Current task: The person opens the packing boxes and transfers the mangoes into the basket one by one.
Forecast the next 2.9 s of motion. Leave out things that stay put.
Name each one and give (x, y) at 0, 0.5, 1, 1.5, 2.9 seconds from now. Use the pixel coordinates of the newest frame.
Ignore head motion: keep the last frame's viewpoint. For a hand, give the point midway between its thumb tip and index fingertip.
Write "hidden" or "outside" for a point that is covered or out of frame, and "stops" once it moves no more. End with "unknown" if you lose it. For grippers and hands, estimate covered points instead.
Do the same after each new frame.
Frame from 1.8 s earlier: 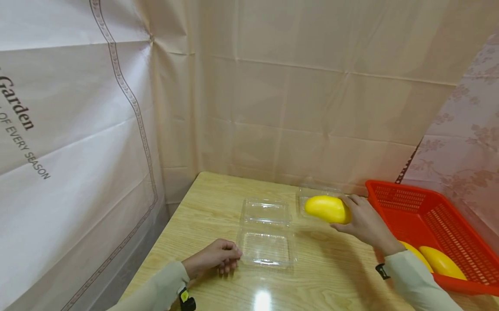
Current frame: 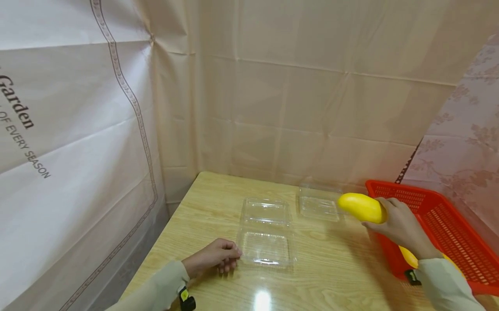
yellow mango: (362, 208) (374, 206) (383, 205) (391, 205) (405, 213)
right hand: (369, 213) (381, 212) (390, 212) (400, 211) (416, 225)

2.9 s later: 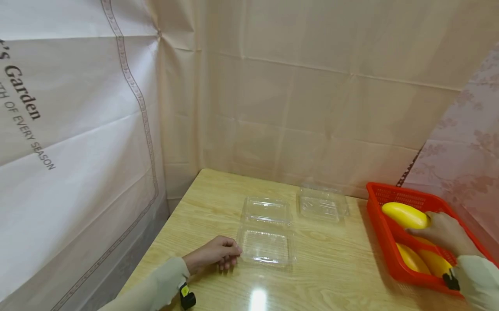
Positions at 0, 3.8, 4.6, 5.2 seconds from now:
yellow mango: (405, 216) (411, 235) stops
right hand: (416, 228) (394, 209) (368, 207) (355, 210)

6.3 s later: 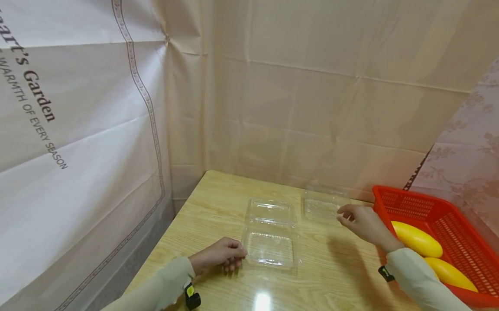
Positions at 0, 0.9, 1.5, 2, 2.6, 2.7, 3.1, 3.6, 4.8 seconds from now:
right hand: (337, 217) (320, 223) (313, 225) (309, 228) (305, 227) (304, 227) (298, 228) (296, 226) (302, 232)

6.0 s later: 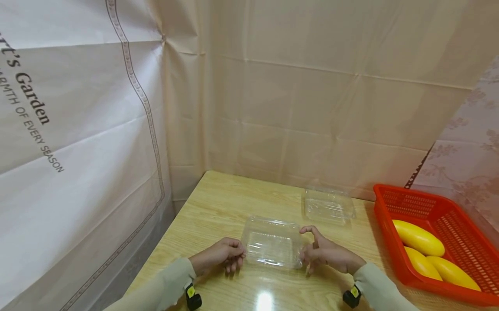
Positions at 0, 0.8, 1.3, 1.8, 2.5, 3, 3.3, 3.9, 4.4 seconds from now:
clear plastic clamshell box: (272, 244) (271, 242) (271, 241) (271, 240) (271, 240) (271, 239) (271, 238) (272, 232) (272, 217)
left hand: (246, 255) (244, 249) (246, 252) (247, 252) (247, 252) (247, 251) (246, 251) (247, 244) (249, 231)
right hand: (303, 243) (301, 244) (300, 241) (301, 242) (301, 244) (298, 257) (297, 257) (298, 249) (297, 234)

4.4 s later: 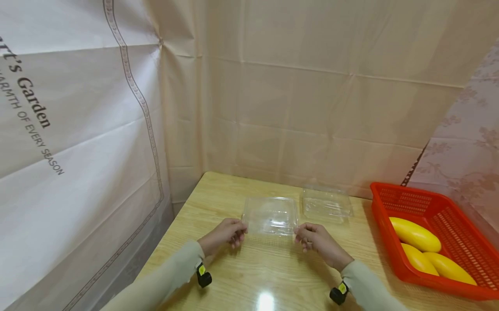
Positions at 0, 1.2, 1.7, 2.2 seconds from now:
clear plastic clamshell box: (271, 216) (268, 196) (267, 194) hidden
left hand: (248, 230) (248, 200) (247, 197) unknown
right hand: (296, 232) (288, 207) (286, 205) unknown

